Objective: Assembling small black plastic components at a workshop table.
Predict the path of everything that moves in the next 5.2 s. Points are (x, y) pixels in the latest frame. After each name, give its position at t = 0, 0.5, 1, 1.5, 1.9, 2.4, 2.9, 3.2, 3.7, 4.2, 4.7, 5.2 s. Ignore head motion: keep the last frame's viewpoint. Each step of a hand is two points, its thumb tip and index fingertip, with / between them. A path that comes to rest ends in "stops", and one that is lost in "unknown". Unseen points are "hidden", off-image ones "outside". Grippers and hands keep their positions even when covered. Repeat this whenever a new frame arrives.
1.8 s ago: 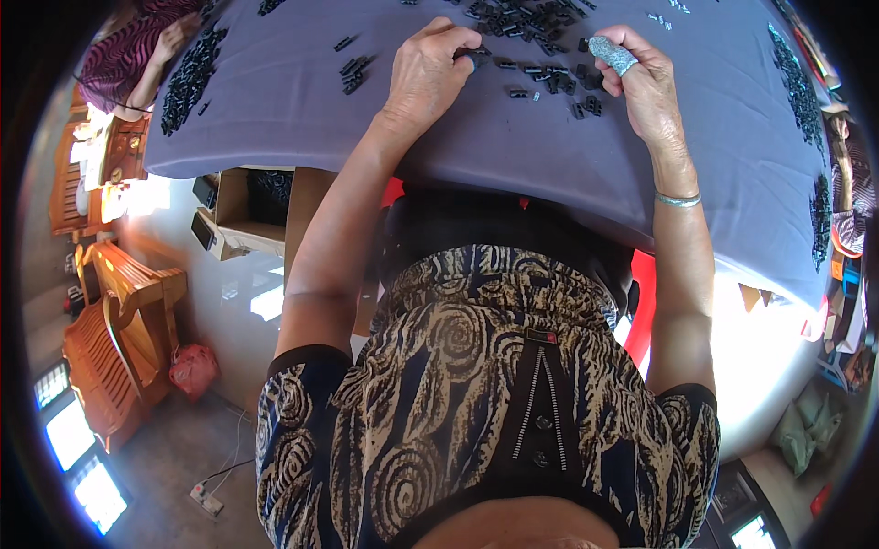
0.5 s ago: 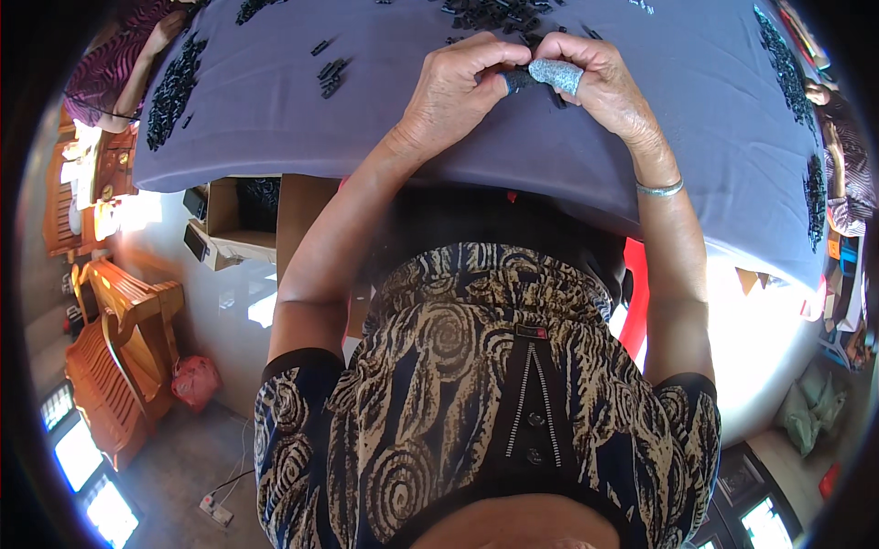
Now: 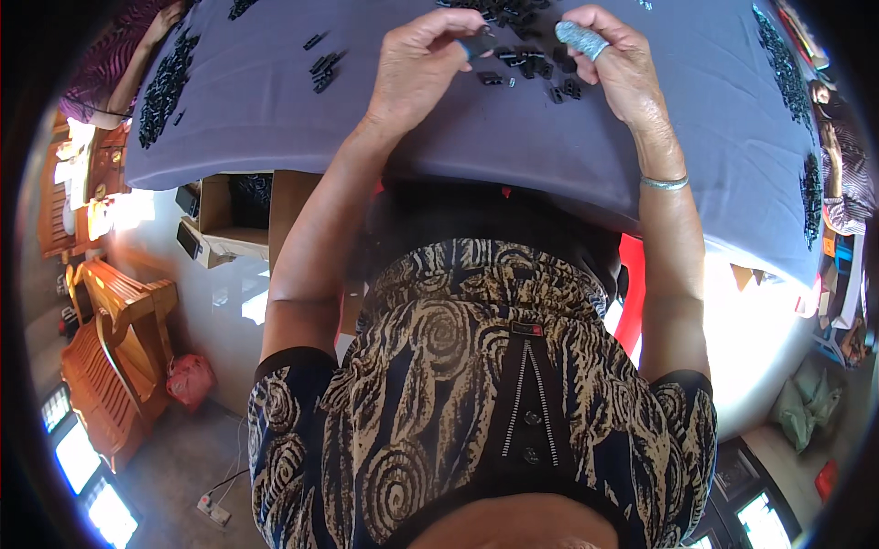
small black plastic component: (485, 30) (452, 20) (456, 23) (446, 19) (450, 22) (465, 25) (476, 23) (486, 29) (494, 37) (505, 20) (498, 44) hidden
left hand: (470, 48)/(487, 27) (438, 37)/(450, 16) (439, 37)/(457, 17) (432, 36)/(450, 14) (438, 39)/(454, 17) (450, 43)/(468, 18) (458, 42)/(481, 14) (467, 48)/(490, 20) (474, 53)/(500, 32) (488, 46)/(502, 22) (514, 55)/(527, 15) (495, 46)/(515, 43)
right hand: (570, 28)/(566, 31) (623, 27)/(611, 13) (643, 29)/(632, 28) (615, 21)/(605, 15) outside (564, 2)/outside (510, 13)/(501, 5) (504, 22)/(498, 18) (507, 37)/(505, 30) outside/(523, 27) (517, 19)/(500, 53) (482, 40)/(479, 74)

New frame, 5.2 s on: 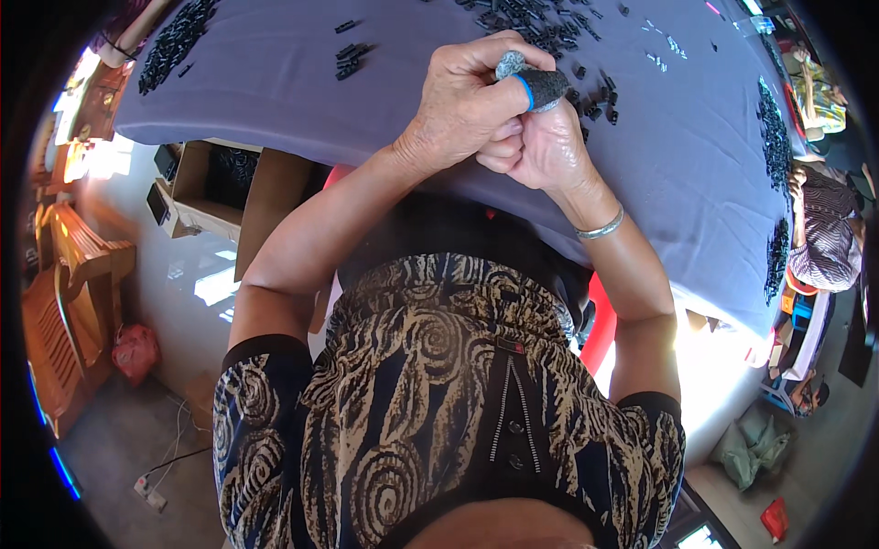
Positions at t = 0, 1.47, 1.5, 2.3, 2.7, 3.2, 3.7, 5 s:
small black plastic component: hidden hidden hidden (550, 75) (540, 74) (408, 29) stops
left hand: (529, 80)/(546, 81) (371, 30)/(367, 23) (372, 30)/(369, 20) (493, 76)/(525, 58) (503, 77)/(530, 65) (406, 33)/(408, 22) (465, 69)/(482, 57) (505, 60)/(516, 56)
right hand: (518, 71)/(505, 101) (612, 80)/(604, 75) (604, 83)/(596, 77) (564, 91)/(566, 81) (543, 90)/(552, 78) (604, 69)/(600, 62) (595, 72)/(592, 65) (523, 86)/(540, 86)

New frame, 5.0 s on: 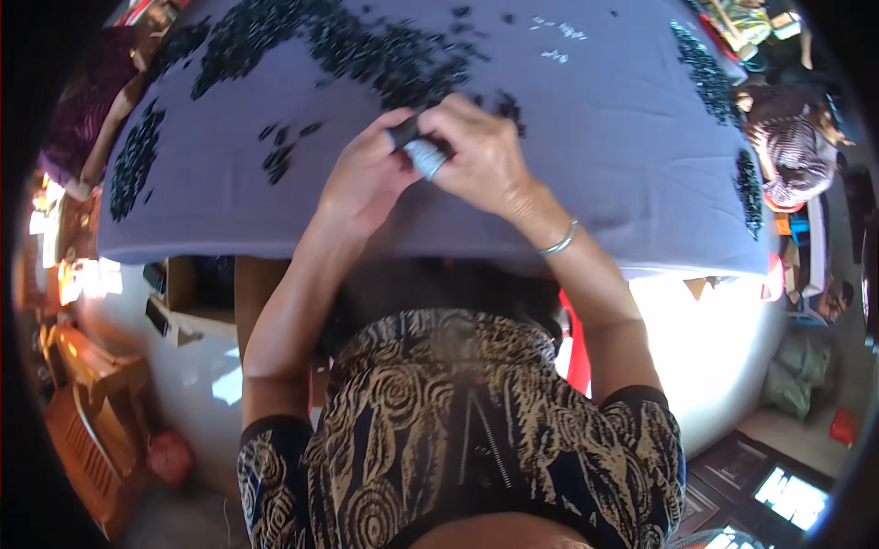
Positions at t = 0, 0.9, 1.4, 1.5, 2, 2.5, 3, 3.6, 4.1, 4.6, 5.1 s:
small black plastic component: (418, 121) (424, 131) (416, 140) (413, 136) (417, 130) (404, 118) (362, 111) (385, 122) (399, 118) stops
bunch of small silver metal clips: (558, 38) (558, 38) (558, 38) (558, 38) (558, 38) (557, 44) (557, 49) (557, 74) (555, 113) stops
left hand: (398, 124)/(411, 114) (402, 139)/(413, 121) (395, 127)/(407, 112) (398, 133)/(410, 112) (411, 145)/(420, 125) (388, 133)/(401, 113) (348, 129)/(356, 109) (375, 132)/(382, 117) (379, 135)/(396, 112) stops
right hand: (421, 142)/(434, 136) (421, 148)/(436, 138) (417, 151)/(429, 132) (422, 145)/(427, 129) (434, 137)/(426, 126) (537, 39)/(538, 33) (558, 30)/(576, 26) (536, 64)/(541, 61) (564, 101)/(564, 94) (562, 99)/(554, 98) (558, 91)/(550, 95)

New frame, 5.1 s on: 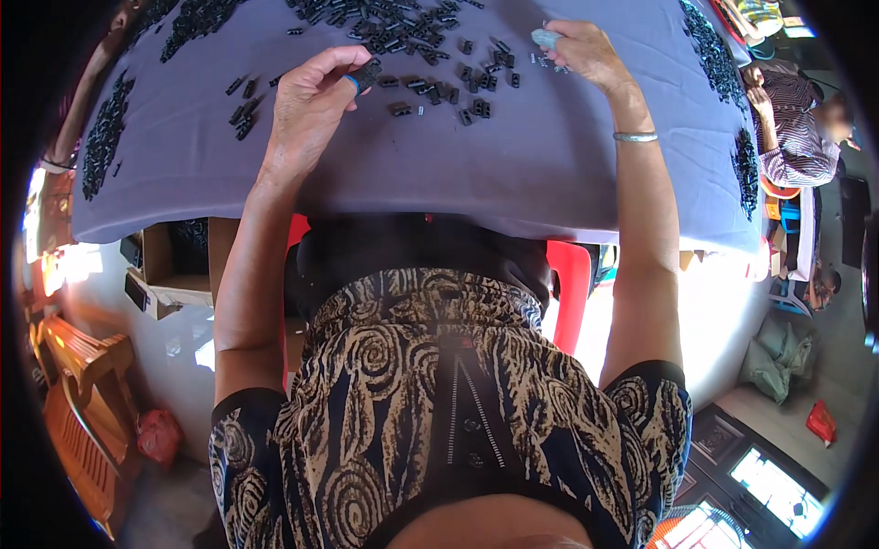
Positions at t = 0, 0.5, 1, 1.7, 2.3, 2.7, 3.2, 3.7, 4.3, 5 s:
small black plastic component: (374, 63) (370, 60) (375, 62) (370, 61) (385, 62) (395, 63) (407, 63) (387, 55) (367, 50) (374, 43)
left hand: (352, 80)/(372, 55) (348, 77)/(366, 51) (351, 78)/(370, 52) (348, 75)/(367, 51) (360, 78)/(379, 52) (373, 78)/(394, 56) (379, 77)/(398, 58) (371, 73)/(390, 47) (359, 60)/(368, 40) (359, 61)/(367, 43)
right hand: (555, 42)/(545, 45) (599, 46)/(583, 46) (540, 35)/(544, 53) (614, 58)/(600, 51) (561, 52)/(553, 44) (542, 43)/(535, 36) (425, 60)/(418, 53) (404, 49)/(396, 42) (443, 58)/(434, 51) (491, 43)/(479, 30)

